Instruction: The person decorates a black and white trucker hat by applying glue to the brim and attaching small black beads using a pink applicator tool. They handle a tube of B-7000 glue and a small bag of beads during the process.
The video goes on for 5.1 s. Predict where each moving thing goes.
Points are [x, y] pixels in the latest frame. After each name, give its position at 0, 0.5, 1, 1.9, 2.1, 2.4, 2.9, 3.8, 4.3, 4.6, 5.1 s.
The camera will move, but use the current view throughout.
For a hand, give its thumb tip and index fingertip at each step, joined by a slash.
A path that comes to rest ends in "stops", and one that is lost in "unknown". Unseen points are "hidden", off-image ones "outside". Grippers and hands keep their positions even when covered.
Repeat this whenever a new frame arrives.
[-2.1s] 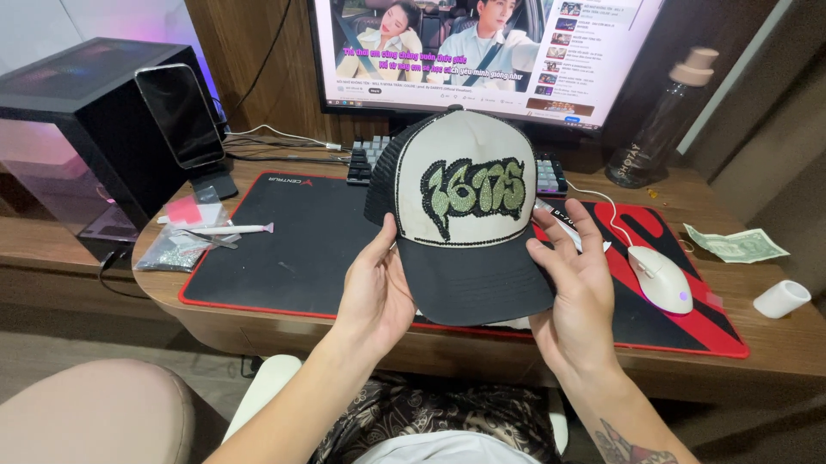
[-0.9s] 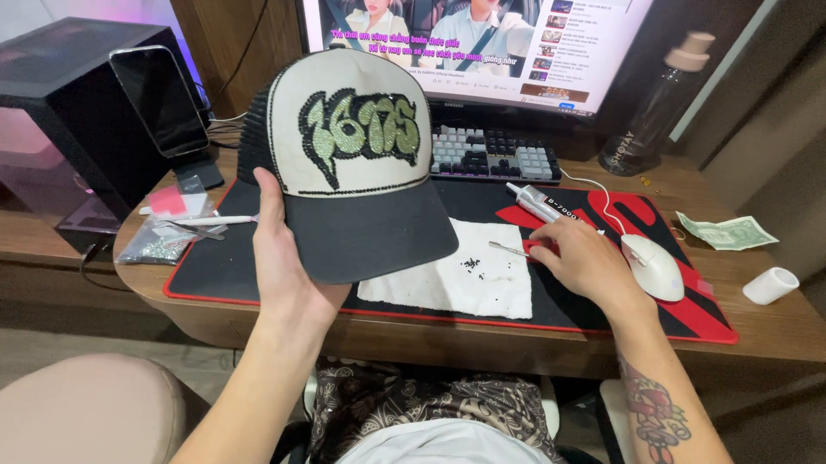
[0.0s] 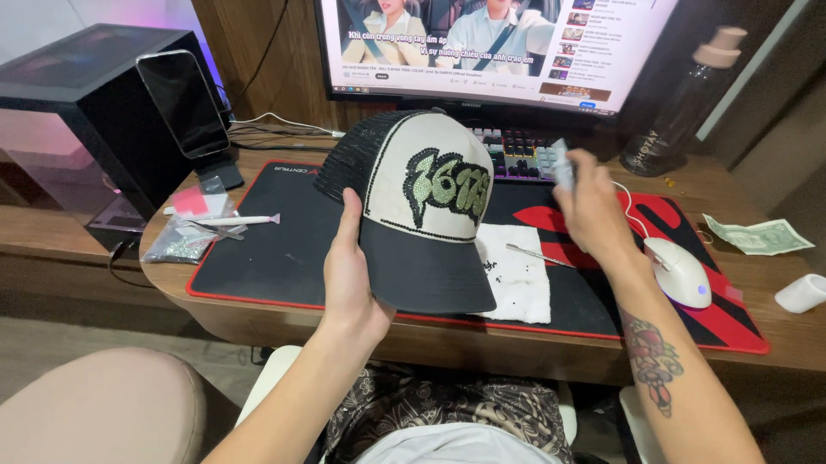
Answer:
black and white trucker hat: [413, 210] [407, 210] [407, 215] [400, 224] stops
B-7000 glue tube: [563, 168] [612, 182] [635, 198] [629, 216] [604, 223] [563, 235] [590, 260] [611, 253] [663, 209] [686, 198] [680, 198]
small white glue nozzle cap: [537, 187] [549, 179] [570, 165] [543, 196] [512, 207] [475, 232] [487, 259] [472, 243] [478, 248] [485, 242] [498, 233]
left hand: [347, 190]/[391, 189] [348, 192]/[386, 195] [354, 195]/[397, 204] [343, 211]/[356, 233] [342, 225]/[347, 249] [358, 219]/[366, 205] [484, 257]/[491, 243] [465, 240]/[466, 241] [475, 252]/[483, 242] [516, 235]/[525, 231] [509, 204]/[511, 199]
right hand: [559, 190]/[571, 156] [630, 197]/[651, 103] [693, 180]/[572, 170] [632, 185]/[566, 180] [596, 197]/[536, 186] [542, 217]/[496, 206] [535, 247]/[506, 231] [555, 228]/[518, 220] [653, 167]/[602, 167] [690, 159]/[636, 161] [678, 159]/[626, 166]

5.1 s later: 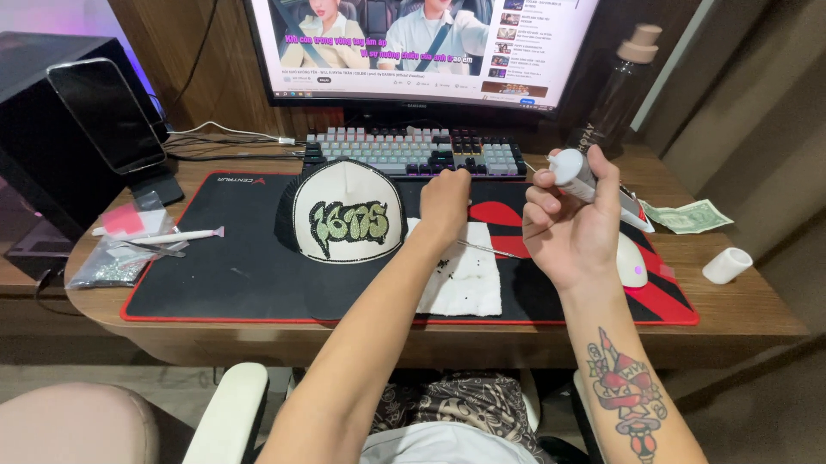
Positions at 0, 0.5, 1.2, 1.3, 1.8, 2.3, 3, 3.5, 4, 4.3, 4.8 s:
black and white trucker hat: [341, 235] [341, 235] [323, 223] [331, 213] [329, 204] [383, 174] [383, 202] [392, 226] [382, 205] [379, 215] [302, 177]
B-7000 glue tube: [590, 184] [578, 189] [501, 210] [507, 210] [505, 212] [552, 199] [571, 237] [593, 250] [570, 211] [559, 214] [630, 190]
left hand: [460, 200]/[461, 195] [397, 278]/[408, 270] [277, 276]/[276, 304] [274, 243]/[307, 259] [291, 229]/[291, 215] [340, 184]/[360, 176] [335, 214]/[352, 179] [317, 220]/[353, 182] [312, 204]/[334, 184] [317, 206]/[342, 191] [238, 177]/[265, 168]
right hand: [600, 148]/[557, 157] [576, 152]/[548, 165] [481, 180]/[453, 194] [486, 179]/[453, 190] [483, 183]/[450, 194] [539, 168]/[495, 167] [548, 221]/[503, 214] [591, 236]/[529, 221] [569, 183]/[526, 185] [556, 186]/[516, 186] [661, 166]/[613, 166]

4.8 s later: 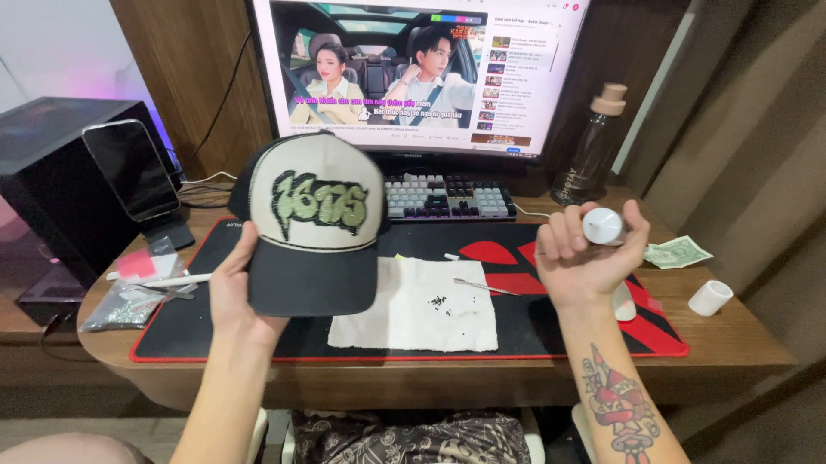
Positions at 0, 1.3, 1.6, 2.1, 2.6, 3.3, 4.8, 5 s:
black and white trucker hat: [312, 219] [310, 219] [335, 230] [400, 256] [398, 278] [404, 291] [404, 301] [405, 301]
B-7000 glue tube: [607, 227] [613, 228] [584, 236] [536, 284] [557, 318] [567, 340] [550, 404] [554, 395]
left hand: [253, 220]/[277, 212] [245, 222]/[273, 209] [271, 229]/[299, 216] [344, 255]/[363, 230] [366, 278]/[381, 260] [374, 285]/[405, 273] [380, 315]/[377, 349] [380, 312]/[381, 346]
right hand: [631, 205]/[589, 206] [620, 205]/[577, 207] [585, 213]/[540, 216] [490, 277]/[459, 259] [468, 306]/[472, 270] [476, 320]/[476, 284] [434, 374]/[461, 329] [442, 363]/[465, 322]

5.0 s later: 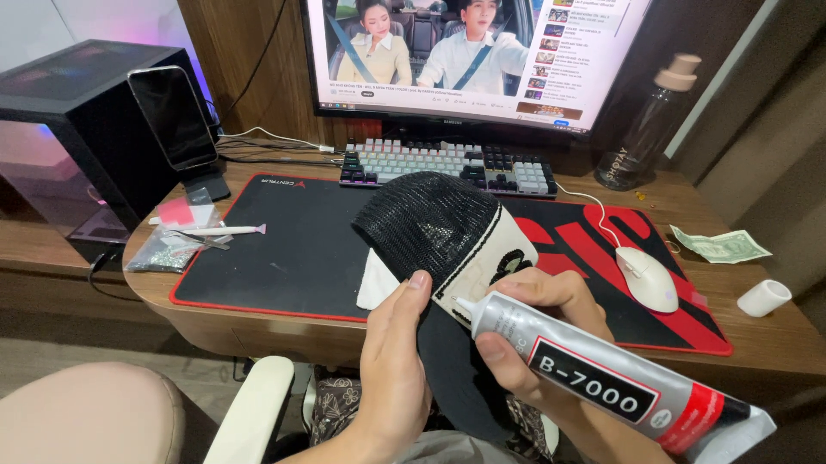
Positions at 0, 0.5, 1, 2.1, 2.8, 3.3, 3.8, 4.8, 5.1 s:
B-7000 glue tube: [604, 382] [617, 373] [618, 374] [617, 372] [616, 371] [616, 372] [616, 369] [618, 368] [615, 362]
left hand: [419, 279]/[418, 313] [422, 276]/[412, 335] [424, 280]/[415, 341] [426, 279]/[421, 338] [426, 279]/[416, 339] [426, 280]/[418, 339] [426, 279]/[416, 339] [426, 280]/[422, 340] [425, 276]/[423, 336]
right hand: [484, 336]/[511, 298] [495, 338]/[523, 300] [497, 341]/[523, 302] [495, 335]/[519, 299] [492, 336]/[517, 300] [494, 336]/[518, 299] [496, 332]/[520, 298] [497, 330]/[526, 300] [496, 324]/[523, 296]

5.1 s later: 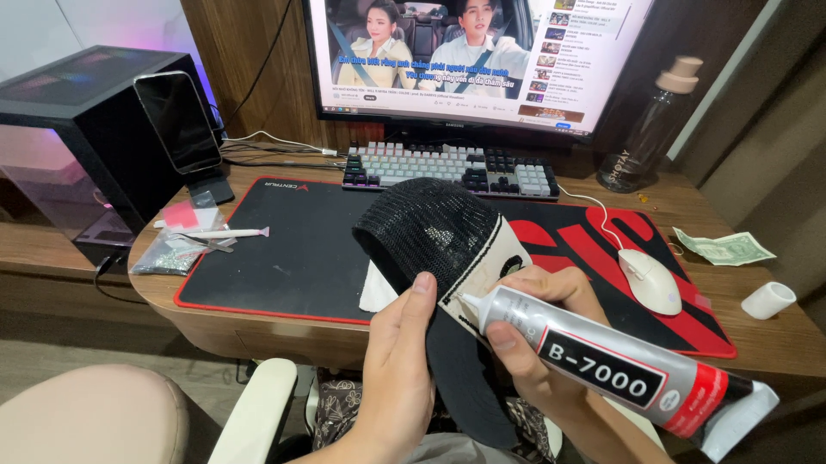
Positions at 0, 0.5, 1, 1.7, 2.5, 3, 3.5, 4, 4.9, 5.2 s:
black and white trucker hat: [445, 276] [437, 291] stops
B-7000 glue tube: [614, 363] [594, 316] [588, 301] [589, 302] [589, 302] [590, 300] [589, 298] stops
left hand: [425, 279]/[423, 338] [420, 264]/[460, 295] [421, 260]/[455, 309] [421, 260]/[460, 299] [420, 261]/[465, 297] [419, 261]/[466, 293] [421, 261]/[471, 291] [421, 262]/[467, 292] stops
right hand: [496, 326]/[523, 298] [487, 290]/[507, 281] [487, 285]/[500, 278] [488, 283]/[501, 276] [488, 279]/[506, 281] [489, 277]/[506, 281] [488, 274]/[501, 280] [490, 273]/[501, 280] [493, 269]/[506, 277] [495, 268]/[510, 276]

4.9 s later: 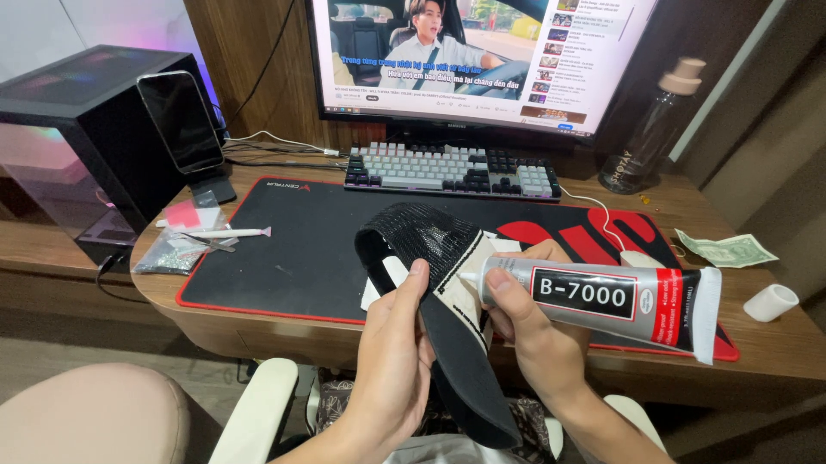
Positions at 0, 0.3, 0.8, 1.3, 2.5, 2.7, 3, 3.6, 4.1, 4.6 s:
black and white trucker hat: [439, 293] [439, 292] [456, 307] [418, 283] [444, 297] [441, 298] [441, 297] [444, 298] [451, 304] [325, 230]
B-7000 glue tube: [591, 296] [592, 294] [614, 240] [652, 208] [636, 362] [633, 360] [634, 357] [636, 348] [684, 269] [626, 202]
left hand: [423, 263]/[471, 300] [420, 263]/[466, 297] [415, 256]/[446, 272] [363, 230]/[397, 235] [414, 278]/[418, 347] [415, 278]/[419, 346] [415, 278]/[427, 344] [415, 276]/[417, 344] [404, 256]/[443, 279] [252, 191]/[273, 186]
right hand: [495, 270]/[508, 278] [497, 269]/[512, 277] [598, 199]/[557, 229] [618, 173]/[599, 206] [501, 327]/[528, 296] [501, 327]/[527, 295] [499, 327]/[526, 296] [505, 318]/[528, 288] [619, 228]/[596, 236] [589, 192]/[594, 175]

